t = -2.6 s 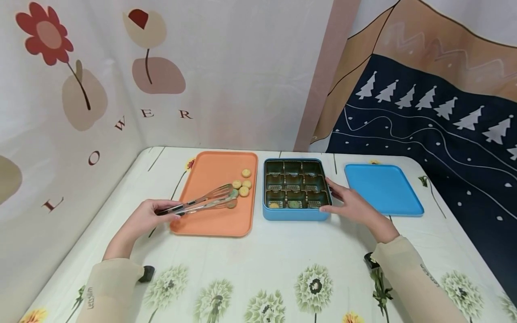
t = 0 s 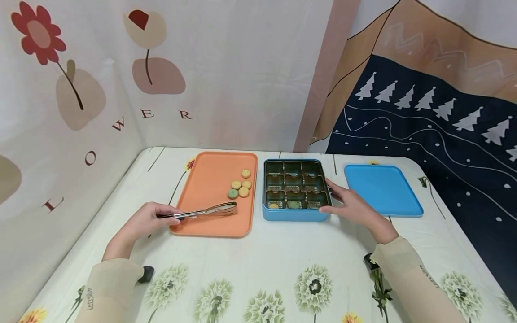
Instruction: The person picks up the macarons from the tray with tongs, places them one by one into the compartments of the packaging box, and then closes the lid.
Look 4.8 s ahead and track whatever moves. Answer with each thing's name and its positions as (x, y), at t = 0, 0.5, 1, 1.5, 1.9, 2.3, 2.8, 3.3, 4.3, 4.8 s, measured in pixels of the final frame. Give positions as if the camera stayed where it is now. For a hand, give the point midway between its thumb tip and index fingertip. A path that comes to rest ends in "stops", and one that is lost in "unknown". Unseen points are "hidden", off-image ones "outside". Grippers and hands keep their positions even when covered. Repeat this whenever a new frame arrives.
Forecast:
metal tongs: (200, 212) (200, 209) (202, 205) (206, 200) (211, 194) (217, 190) (230, 183) (240, 180) (235, 178) (220, 183)
brown macaron: (231, 206) (231, 204) (233, 200) (238, 194) (243, 188) (250, 184) (261, 178) (271, 176) (274, 189) (274, 189)
left hand: (174, 220) (174, 216) (176, 212) (180, 207) (185, 202) (192, 197) (204, 190) (216, 186) (213, 186) (198, 191)

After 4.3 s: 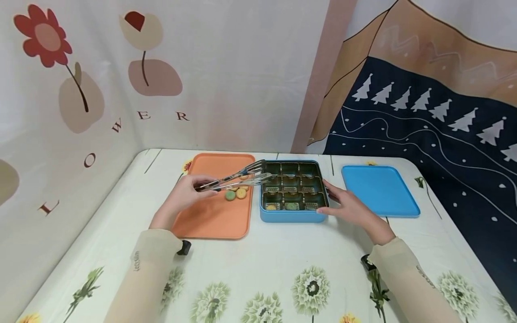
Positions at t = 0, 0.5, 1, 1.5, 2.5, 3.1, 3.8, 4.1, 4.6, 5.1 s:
metal tongs: (233, 179) (218, 185) (201, 193) (197, 198) (197, 201) (198, 198) (204, 190) (211, 188) (222, 181) (233, 177)
green macaron: (230, 196) (230, 196) (230, 196) (230, 196) (228, 195) (228, 191) (235, 184) (242, 181) (252, 177) (264, 173)
left hand: (210, 188) (195, 193) (178, 201) (173, 206) (174, 209) (174, 207) (179, 199) (185, 196) (196, 189) (209, 184)

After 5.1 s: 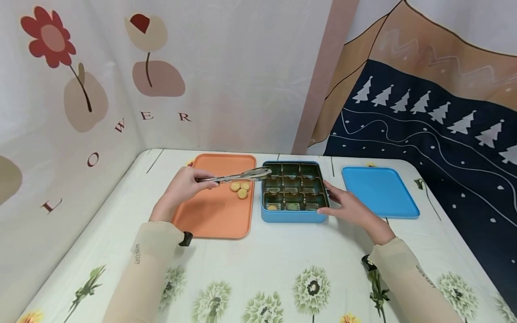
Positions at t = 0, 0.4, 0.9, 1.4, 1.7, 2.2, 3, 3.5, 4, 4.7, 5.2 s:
metal tongs: (234, 178) (244, 175) (254, 176) (262, 178) (264, 180) (265, 178) (250, 175) (237, 177) (225, 179) (211, 183) (204, 187)
green macaron: (265, 173) (275, 172) (285, 172) (292, 176) (294, 178) (292, 190) stops
left hand: (211, 184) (219, 182) (230, 181) (239, 183) (241, 185) (242, 185) (226, 182) (216, 183) (204, 186) (188, 191) (182, 195)

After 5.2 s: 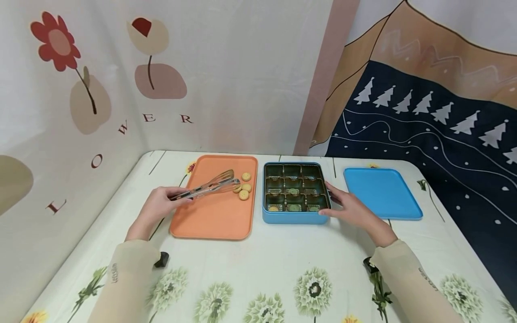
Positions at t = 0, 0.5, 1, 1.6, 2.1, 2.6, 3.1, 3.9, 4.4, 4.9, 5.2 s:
metal tongs: (206, 188) (203, 193) (203, 195) (207, 193) (207, 193) (206, 189) (209, 185) (225, 180) (244, 177) (265, 177) (274, 180)
yellow macaron: (237, 188) (237, 188) (237, 188) (237, 188) (235, 187) (233, 182) (237, 176) (253, 172) (271, 169) (293, 170) (304, 174)
left hand: (183, 197) (181, 200) (181, 202) (184, 201) (184, 202) (182, 198) (186, 194) (203, 187) (222, 185) (241, 184) (252, 186)

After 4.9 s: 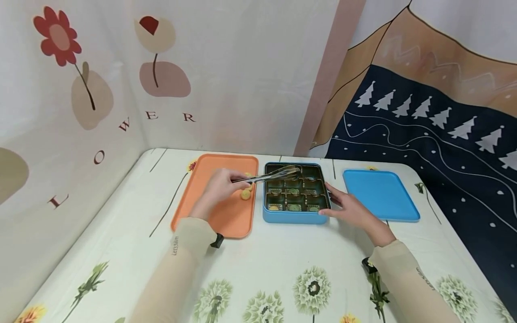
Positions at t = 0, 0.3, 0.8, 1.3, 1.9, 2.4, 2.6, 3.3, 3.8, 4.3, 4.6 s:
metal tongs: (266, 177) (275, 179) (283, 182) (280, 178) (254, 180) (235, 184) (229, 187) (221, 193) (218, 197) stops
yellow macaron: (294, 170) (304, 174) (310, 181) (310, 192) stops
left hand: (243, 183) (254, 185) (261, 187) (256, 185) (232, 187) (214, 191) (209, 194) (199, 201) (196, 206) stops

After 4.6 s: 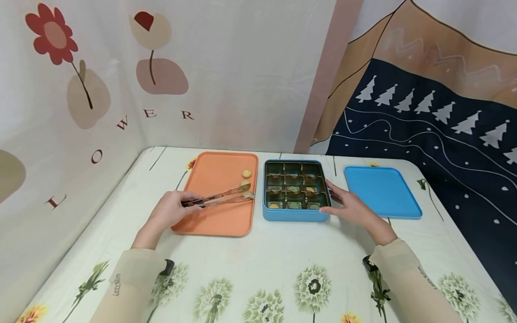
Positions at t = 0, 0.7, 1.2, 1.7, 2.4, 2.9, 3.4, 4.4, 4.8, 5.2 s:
metal tongs: (218, 198) (217, 201) (215, 197) (216, 189) (227, 177) (237, 172) (243, 171) (248, 170) (243, 170) (233, 173)
yellow macaron: (246, 192) (245, 193) (243, 189) (245, 180) (254, 169) (263, 163) (270, 162) (276, 176) stops
left hand: (195, 205) (194, 208) (192, 206) (193, 199) (205, 186) (215, 180) (221, 179) (226, 180) (222, 179) (214, 181)

